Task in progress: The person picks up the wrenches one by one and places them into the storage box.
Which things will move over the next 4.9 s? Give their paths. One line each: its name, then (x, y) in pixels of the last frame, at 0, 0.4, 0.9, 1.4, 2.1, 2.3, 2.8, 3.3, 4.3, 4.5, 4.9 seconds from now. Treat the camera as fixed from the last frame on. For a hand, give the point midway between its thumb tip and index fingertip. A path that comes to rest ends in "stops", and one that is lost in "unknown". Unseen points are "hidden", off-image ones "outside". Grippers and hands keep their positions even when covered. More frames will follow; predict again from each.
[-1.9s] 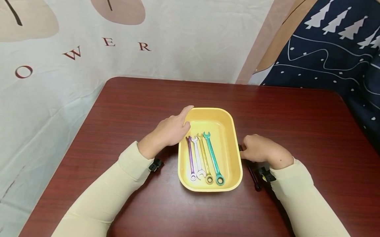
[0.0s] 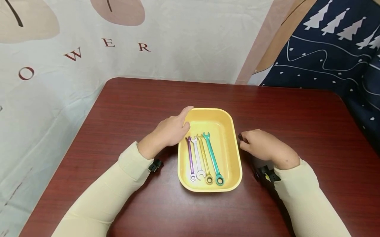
dark purple wrench: (249, 158) (249, 156) (248, 153) (248, 154) (246, 154) (243, 151) (239, 149) (231, 150) (221, 154) (219, 154) (218, 155)
right hand: (240, 145) (239, 143) (240, 140) (235, 136) (235, 140) (234, 137) (231, 135) (224, 136) (213, 142) (211, 143) (210, 144)

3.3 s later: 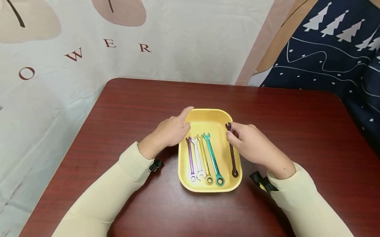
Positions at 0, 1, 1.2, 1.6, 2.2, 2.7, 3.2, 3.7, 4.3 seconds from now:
dark purple wrench: (232, 150) (222, 154) (220, 154) (218, 155) (218, 157) (221, 161) (223, 161) stops
right hand: (224, 136) (213, 142) (211, 143) (211, 144) (210, 146) (212, 149) (216, 148) stops

